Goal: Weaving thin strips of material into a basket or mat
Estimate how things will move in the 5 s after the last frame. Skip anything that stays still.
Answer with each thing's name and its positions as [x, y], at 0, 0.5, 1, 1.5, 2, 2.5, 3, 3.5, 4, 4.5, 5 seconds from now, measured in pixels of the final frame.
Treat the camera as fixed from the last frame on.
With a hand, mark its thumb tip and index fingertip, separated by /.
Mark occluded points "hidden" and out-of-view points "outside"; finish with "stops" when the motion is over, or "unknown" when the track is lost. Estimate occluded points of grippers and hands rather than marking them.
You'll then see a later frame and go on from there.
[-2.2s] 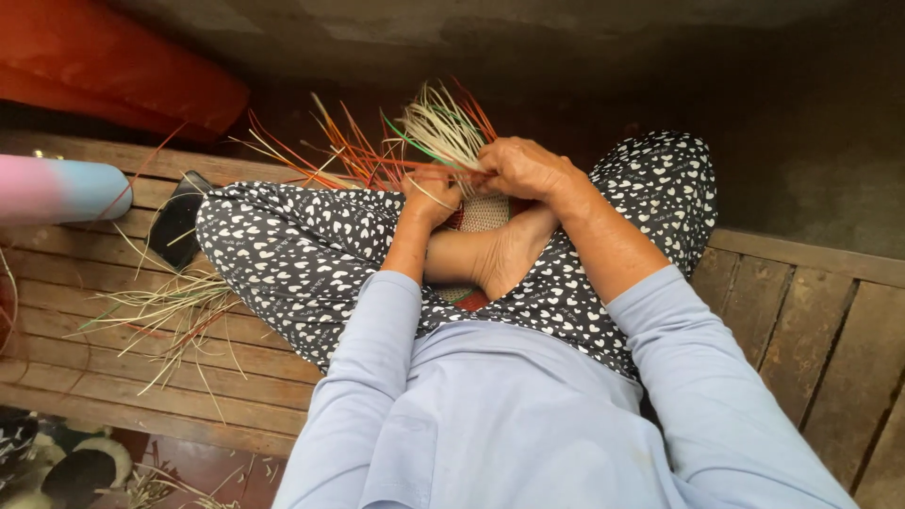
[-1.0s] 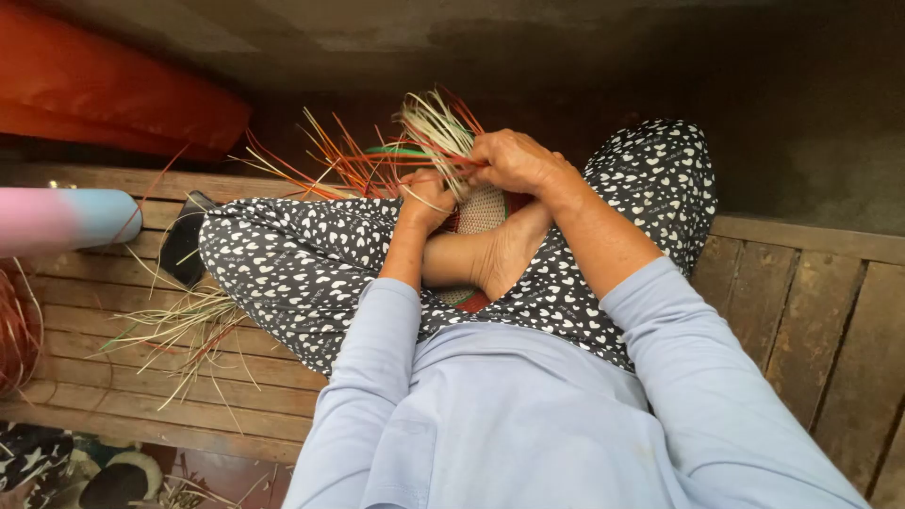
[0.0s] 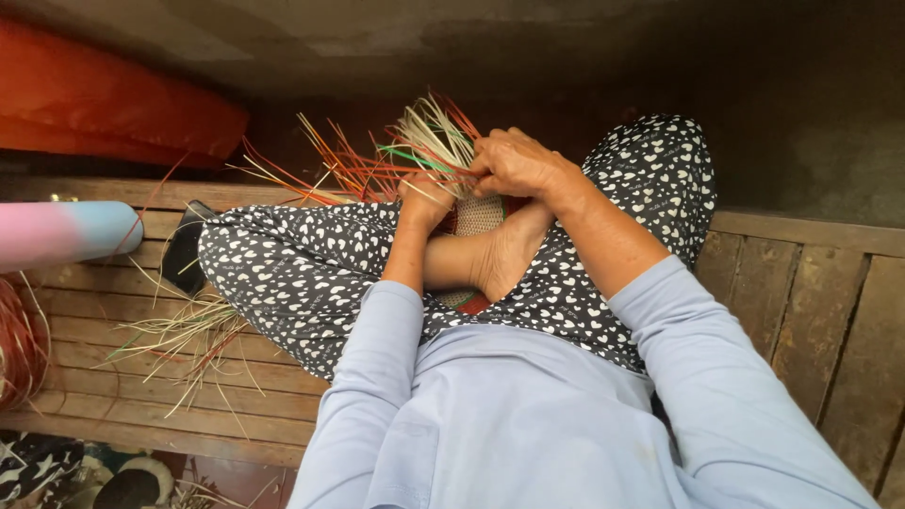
left hand: [455, 175]/[452, 187] [455, 174]/[454, 185] [466, 182]/[457, 190] [469, 186]/[464, 187] [466, 183]/[463, 186] [459, 181]/[454, 182] [449, 165]/[441, 169] [465, 177]/[459, 174] [452, 184]/[446, 182] [472, 181]/[460, 179] [477, 179]/[452, 171]
right hand: [471, 193]/[483, 186] [467, 183]/[473, 175] [462, 170]/[479, 166] [468, 166]/[476, 161] [474, 182]/[486, 176] [477, 177]/[484, 168] [477, 180]/[484, 173] [478, 177]/[483, 168] [477, 184]/[479, 177] [476, 169]/[480, 161] [481, 171]/[482, 165]

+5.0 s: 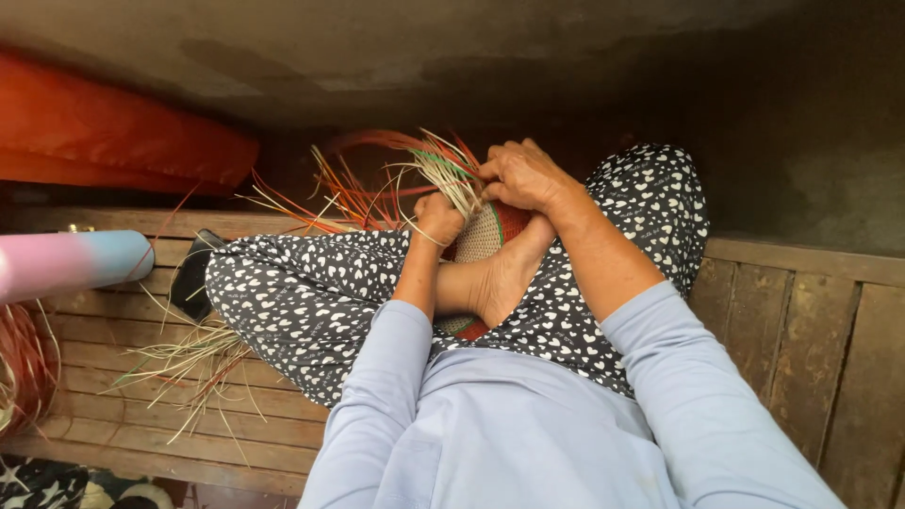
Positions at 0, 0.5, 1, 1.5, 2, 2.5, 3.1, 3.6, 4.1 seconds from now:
left hand: [478, 204]/[454, 196] [476, 197]/[470, 204] [476, 194]/[469, 202] [469, 196]/[468, 198] [488, 197]/[482, 201] [471, 198]/[469, 203] [484, 191]/[473, 203] [493, 195]/[478, 197] [476, 187]/[470, 196]

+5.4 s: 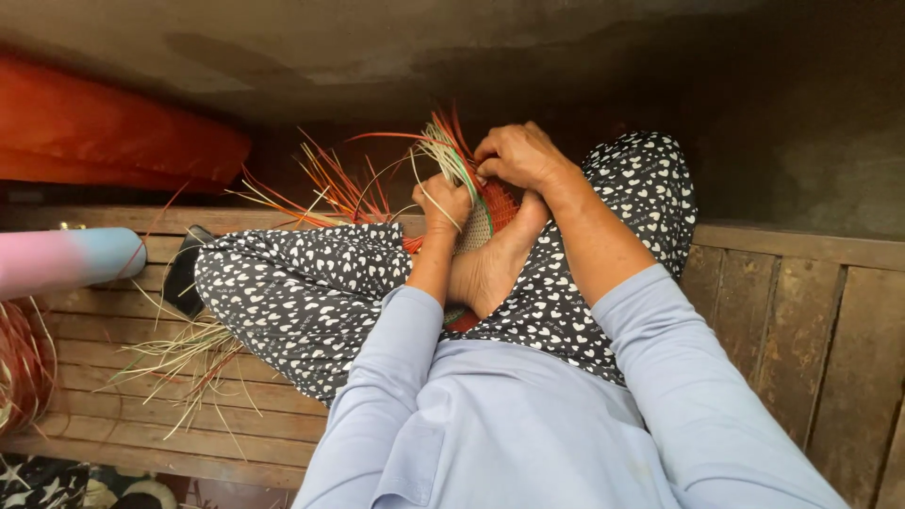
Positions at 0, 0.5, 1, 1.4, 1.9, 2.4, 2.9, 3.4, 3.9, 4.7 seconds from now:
partly woven cream and red mat with loose strips: [479, 202] [479, 205] [487, 199] [475, 183] [449, 211] [460, 226] [484, 209] [475, 195] [484, 206] [491, 211]
left hand: [477, 180]/[468, 190] [476, 175]/[467, 185] [481, 180]/[474, 189] [495, 176]/[483, 174] [450, 123]/[443, 122] [359, 96]/[351, 113] [341, 45]/[288, 42] [484, 154]/[480, 145] [477, 163]/[467, 148] [485, 172]/[481, 165]
right hand: [475, 164]/[480, 161] [478, 174]/[480, 168] [470, 155]/[475, 150] [448, 215]/[467, 187] [404, 161]/[404, 144] [569, 349]/[539, 349] [664, 422]/[672, 434] [490, 152]/[486, 151] [476, 150]/[467, 140] [493, 142]/[505, 159]

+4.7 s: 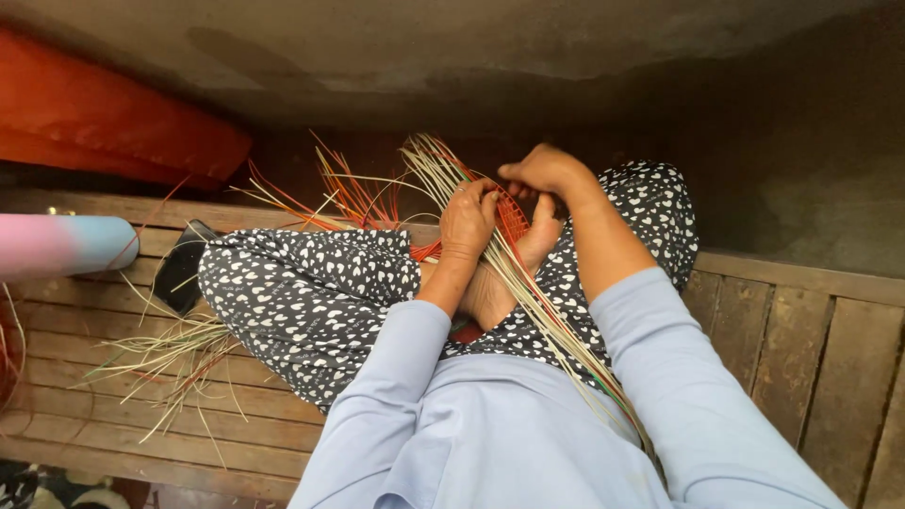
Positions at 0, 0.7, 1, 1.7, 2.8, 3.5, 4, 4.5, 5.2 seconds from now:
partly woven cream and red mat with loose strips: [498, 230] [499, 232] [497, 224] [494, 246] [500, 222] [498, 235] [505, 219] [485, 231] [480, 224]
left hand: [497, 192]/[492, 185] [491, 187]/[488, 187] [485, 176]/[477, 184] [504, 184]/[495, 186] [490, 179]/[489, 180] [509, 176]/[498, 185] [482, 174]/[475, 179] [496, 149]/[502, 175] [444, 229]/[452, 224]
right hand: [504, 164]/[514, 182] [454, 188]/[451, 189] [484, 174]/[495, 181] [438, 211]/[437, 215] [482, 155]/[498, 170] [480, 148]/[484, 162] [500, 165]/[502, 166] [462, 161]/[462, 166] [495, 175]/[498, 177]

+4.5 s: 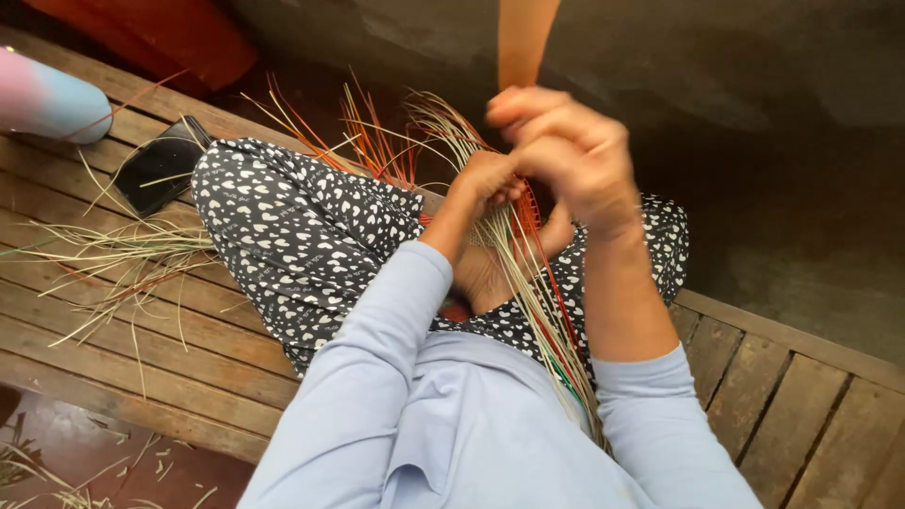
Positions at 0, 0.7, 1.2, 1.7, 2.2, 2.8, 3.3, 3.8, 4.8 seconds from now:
partly woven cream and red mat with loose strips: [506, 219] [486, 215] [489, 211] [495, 225] [490, 214] [487, 209] [472, 213] [469, 214] [477, 217]
left hand: [530, 145]/[524, 173] [452, 209]/[461, 206] [373, 162]/[367, 162] [220, 209]/[231, 192] [230, 261]/[230, 256] [455, 195]/[464, 197] [474, 199]/[470, 191] [465, 205]/[458, 191] [465, 204]/[458, 197]
right hand: [531, 141]/[527, 146] [513, 172]/[513, 175] [513, 171]/[512, 175] [513, 184]/[515, 189] [516, 174]/[516, 177] [478, 75]/[478, 84] [464, 211]/[468, 203] [469, 208]/[473, 198] [467, 200]/[469, 195]

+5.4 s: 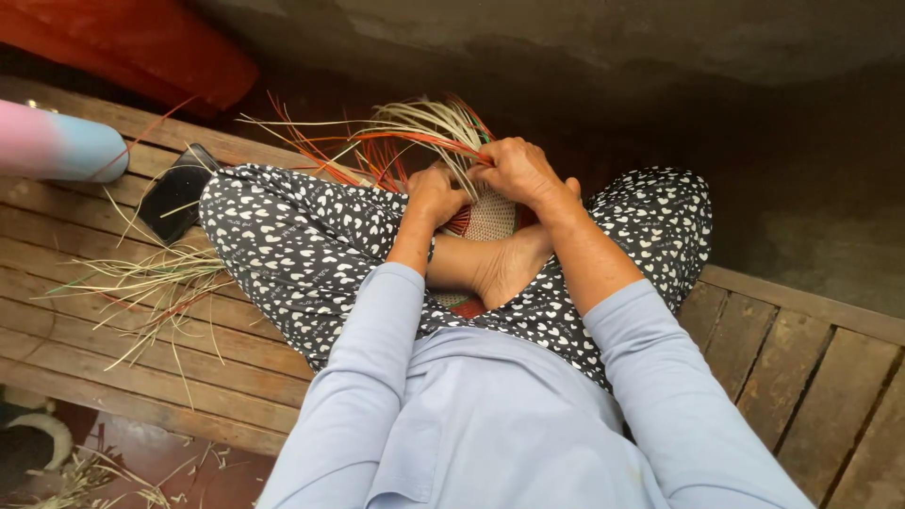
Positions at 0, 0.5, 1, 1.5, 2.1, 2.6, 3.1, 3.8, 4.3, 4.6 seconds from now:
right hand: [472, 174]/[477, 174] [475, 186]/[477, 179] [472, 184]/[471, 177] [478, 187]/[478, 180] [483, 178]/[480, 172] [484, 184]/[485, 176] [482, 196]/[482, 188] [489, 189]/[495, 183] [488, 190]/[494, 180] [491, 185]/[499, 178]

